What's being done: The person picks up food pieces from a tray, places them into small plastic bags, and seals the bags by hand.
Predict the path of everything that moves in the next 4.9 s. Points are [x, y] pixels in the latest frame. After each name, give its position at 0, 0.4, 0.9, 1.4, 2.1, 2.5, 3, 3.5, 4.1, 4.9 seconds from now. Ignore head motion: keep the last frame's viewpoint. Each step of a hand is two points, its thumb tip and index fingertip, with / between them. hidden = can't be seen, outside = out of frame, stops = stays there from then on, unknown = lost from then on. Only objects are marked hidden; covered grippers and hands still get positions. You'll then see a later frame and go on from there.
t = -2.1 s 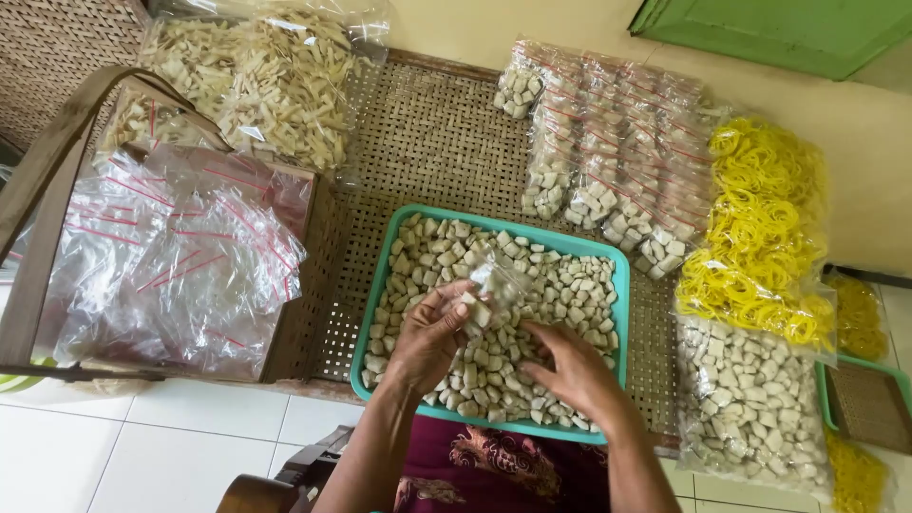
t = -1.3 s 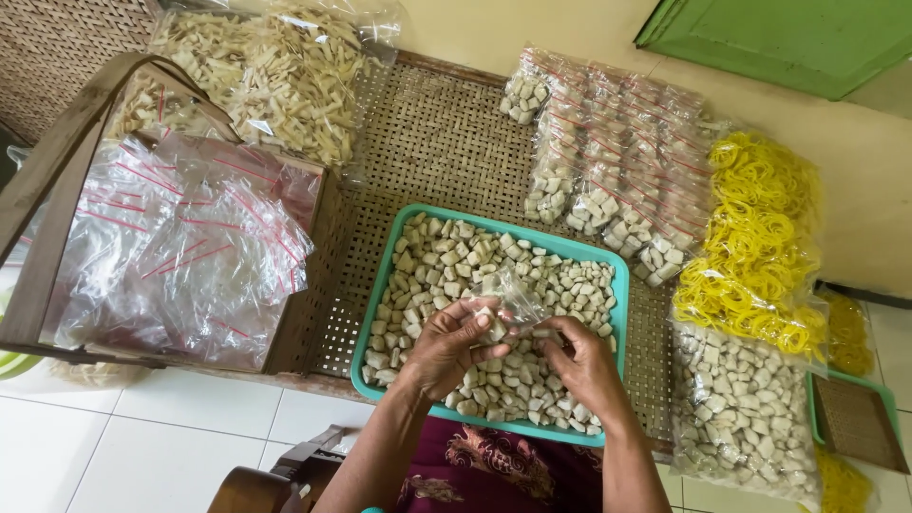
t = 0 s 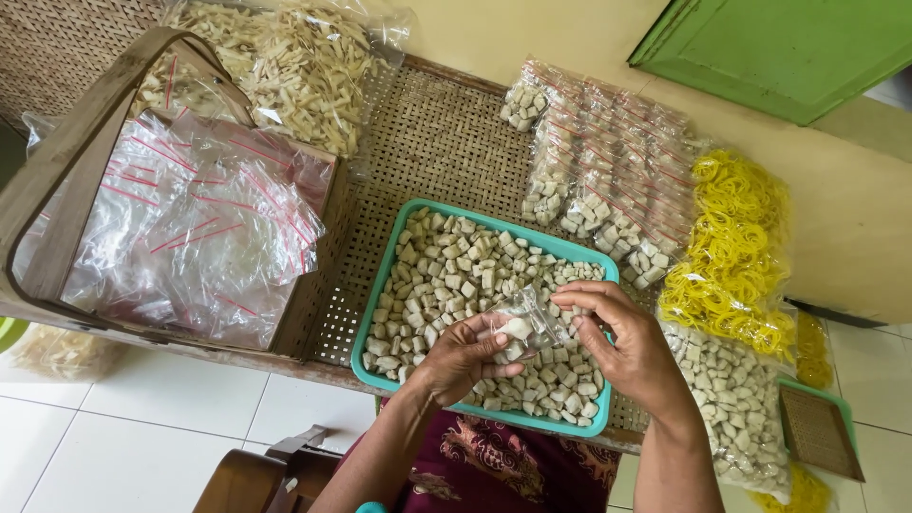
small clear zip bag: [522, 326] [524, 331] [526, 337] [527, 331] [526, 330] [519, 331] [513, 355] [498, 304] [502, 304] [510, 314]
handful of pale food pieces: [561, 309] [547, 308] [538, 326] hidden hidden hidden hidden hidden hidden hidden
left hand: [510, 335]/[517, 325] [510, 339]/[513, 331] [517, 345]/[524, 333] [517, 347]/[523, 330] [513, 344]/[519, 325] [510, 335]/[510, 324] [504, 330]/[515, 318] [496, 318]/[495, 296] [506, 311]/[501, 293] [523, 330]/[521, 316]
right hand: [576, 320]/[555, 298] [561, 323]/[560, 306] [549, 321]/[550, 315] [555, 344]/[551, 325] [547, 349]/[544, 330] [544, 349]/[540, 328] [542, 349]/[530, 333] [548, 336]/[546, 287] [528, 346]/[515, 325] [552, 310]/[553, 293]

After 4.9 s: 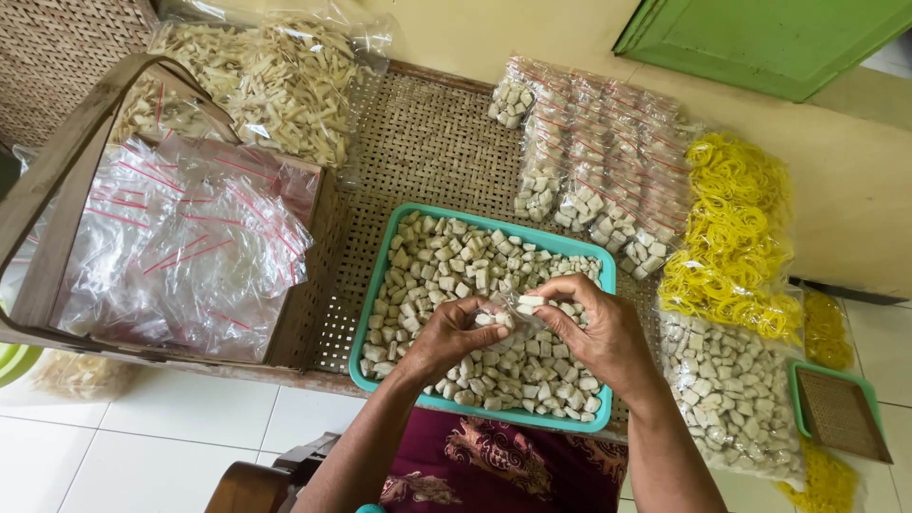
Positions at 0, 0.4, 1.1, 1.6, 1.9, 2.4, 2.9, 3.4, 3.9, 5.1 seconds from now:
small clear zip bag: [502, 316] [504, 315] [499, 316] [488, 298] [494, 303] [504, 322] [506, 320] [504, 310] [502, 307] [493, 296]
left hand: [515, 332]/[513, 318] [511, 330]/[509, 319] [508, 324]/[510, 310] [485, 304]/[488, 290] [490, 310]/[498, 297] [504, 332]/[512, 315] [510, 329]/[519, 310] [504, 320]/[511, 304] [507, 319]/[513, 302] [494, 310]/[494, 294]
right hand: [542, 310]/[542, 294] [539, 303]/[532, 290] [529, 325]/[515, 316] [525, 331]/[521, 310] [544, 328]/[539, 314] [546, 310]/[536, 301] [547, 315]/[533, 291] [541, 308]/[523, 288] [542, 304]/[523, 291] [556, 312]/[551, 292]

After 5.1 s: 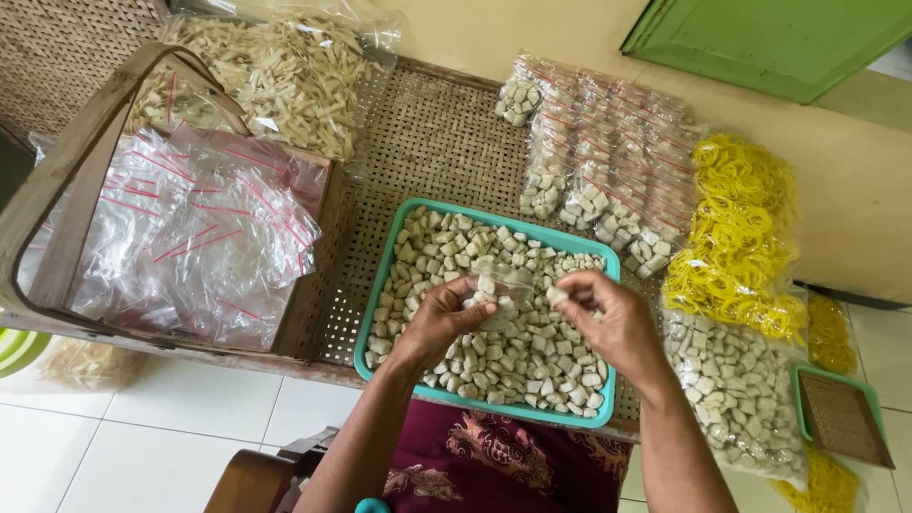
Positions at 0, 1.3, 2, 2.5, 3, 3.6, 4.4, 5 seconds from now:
small clear zip bag: [499, 292] [499, 296] [486, 289] [498, 304] [493, 317] [489, 311] [496, 307] [490, 301]
pale food piece: [557, 296] [515, 298] hidden hidden hidden hidden hidden hidden
pale food piece: hidden hidden hidden [558, 272] [519, 283] hidden hidden hidden
left hand: [500, 306]/[500, 290] [514, 310]/[517, 297] [483, 273]/[495, 266] [490, 285]/[502, 285] [498, 291]/[509, 294] [498, 291]/[509, 286] [497, 281]/[511, 279] [517, 323]/[515, 299]
right hand: [561, 309]/[557, 288] [520, 304]/[505, 286] [534, 348]/[530, 339] [569, 279]/[564, 261] [529, 285]/[528, 277] [522, 293]/[515, 286] [535, 293]/[512, 276] [530, 289]/[514, 285]

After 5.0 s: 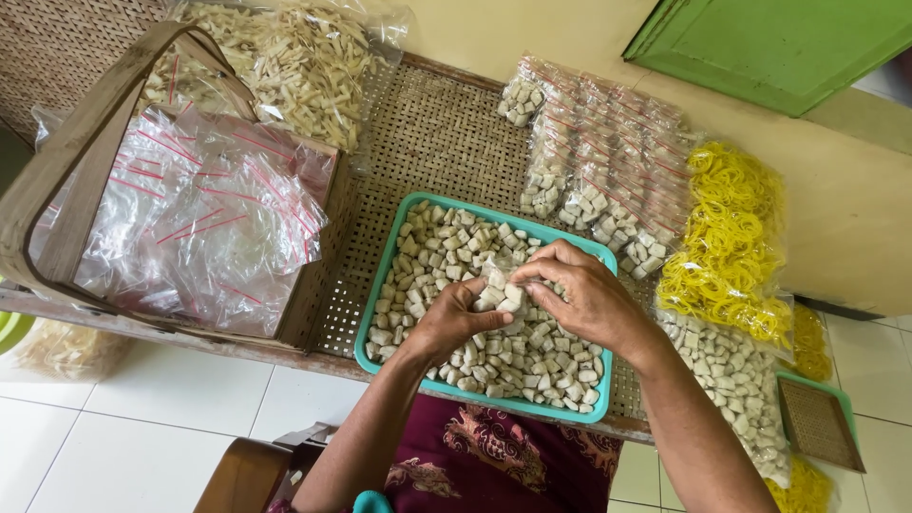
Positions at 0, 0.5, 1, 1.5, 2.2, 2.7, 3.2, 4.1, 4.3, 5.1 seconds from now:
small clear zip bag: [500, 294] [510, 305] [503, 297] [510, 258] [521, 109] stops
left hand: [518, 320]/[516, 296] [518, 314]/[521, 286] [498, 254]/[509, 272] [488, 270]/[485, 240] [529, 331]/[500, 265] [513, 345]/[500, 272] [476, 291]/[506, 263] [236, 241]/[234, 246] [208, 246]/[211, 244] [203, 227]/[207, 239]
right hand: [533, 287]/[517, 282] [527, 296]/[523, 284] [518, 275]/[516, 275] [533, 253]/[530, 254] [539, 105]/[538, 104] [525, 123]/[511, 115] [564, 313]/[550, 295] [637, 410]/[622, 398] [633, 414]/[622, 396] [662, 405]/[650, 392]

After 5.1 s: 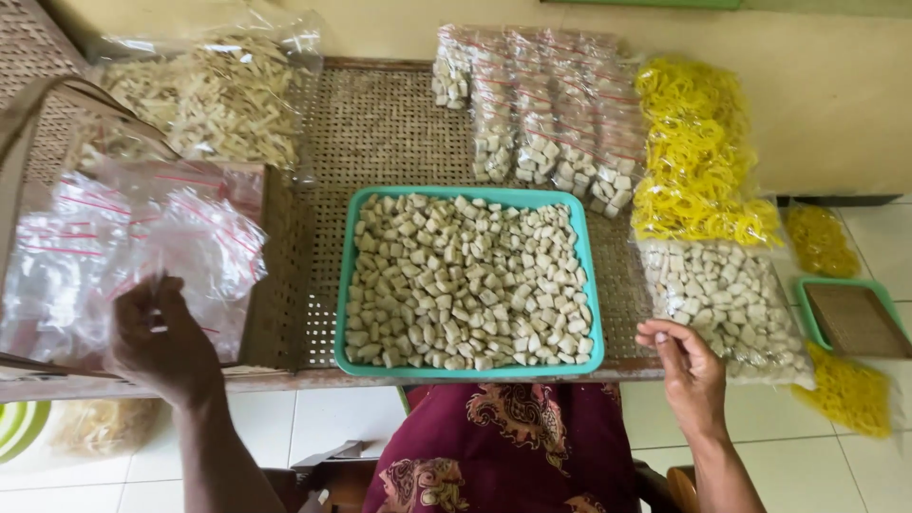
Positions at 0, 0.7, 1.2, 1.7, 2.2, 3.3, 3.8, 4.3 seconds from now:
small clear zip bag: [154, 271] [432, 254] [436, 303] [482, 293] [494, 295] [497, 285] [495, 248] [488, 252]
left hand: [155, 276]/[163, 286] [438, 274]/[435, 285] [428, 283]/[436, 278] [487, 279]/[467, 286] [487, 282]/[478, 297] [459, 276]/[468, 300] [488, 244]/[495, 227] [471, 257]/[475, 253]
right hand: [660, 337]/[647, 327] [452, 259]/[451, 223] [452, 287]/[445, 255] [507, 282]/[493, 268] [509, 303]/[497, 281] [535, 296]/[530, 292] [512, 236]/[500, 238] [484, 232]/[467, 228]

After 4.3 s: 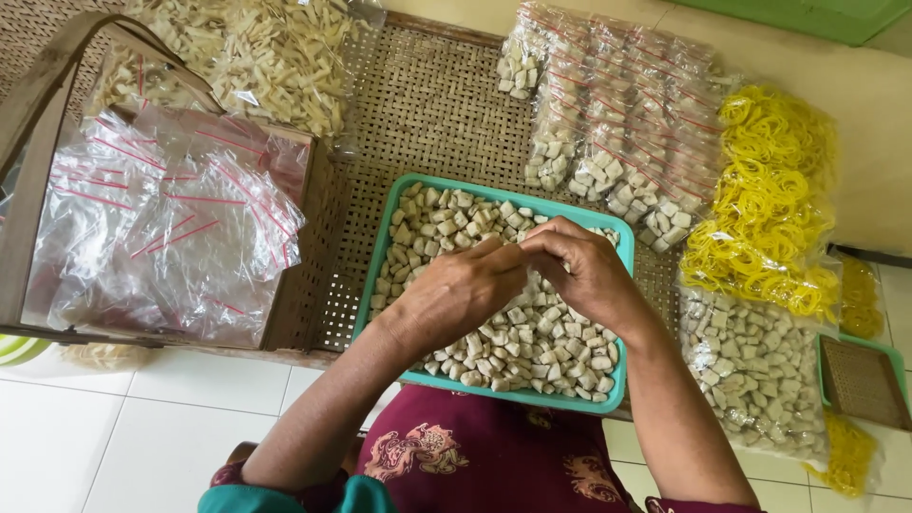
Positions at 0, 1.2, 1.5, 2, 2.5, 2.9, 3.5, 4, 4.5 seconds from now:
small clear zip bag: [530, 281] [516, 249] [538, 249] [535, 256] [520, 259] [509, 248] [501, 264] [501, 286] [506, 284]
handful of pale food pieces: hidden [582, 245] [565, 233] hidden hidden hidden hidden hidden hidden
handful of pale food pieces: hidden hidden hidden hidden hidden hidden hidden [570, 290] [563, 263]
left hand: [511, 283]/[516, 280] [493, 251]/[509, 255] [510, 253]/[527, 260] [513, 257]/[525, 268] [515, 251]/[526, 256] [525, 286]/[505, 273] [501, 295]/[497, 262] [510, 309]/[511, 273] [518, 312]/[527, 287]
right hand: [529, 257]/[512, 250] [614, 224]/[583, 216] [637, 200]/[579, 199] [623, 191]/[568, 184] [543, 265]/[533, 248] [540, 266]/[530, 257] [528, 321]/[519, 289] [567, 297]/[563, 272] [565, 274]/[558, 248]

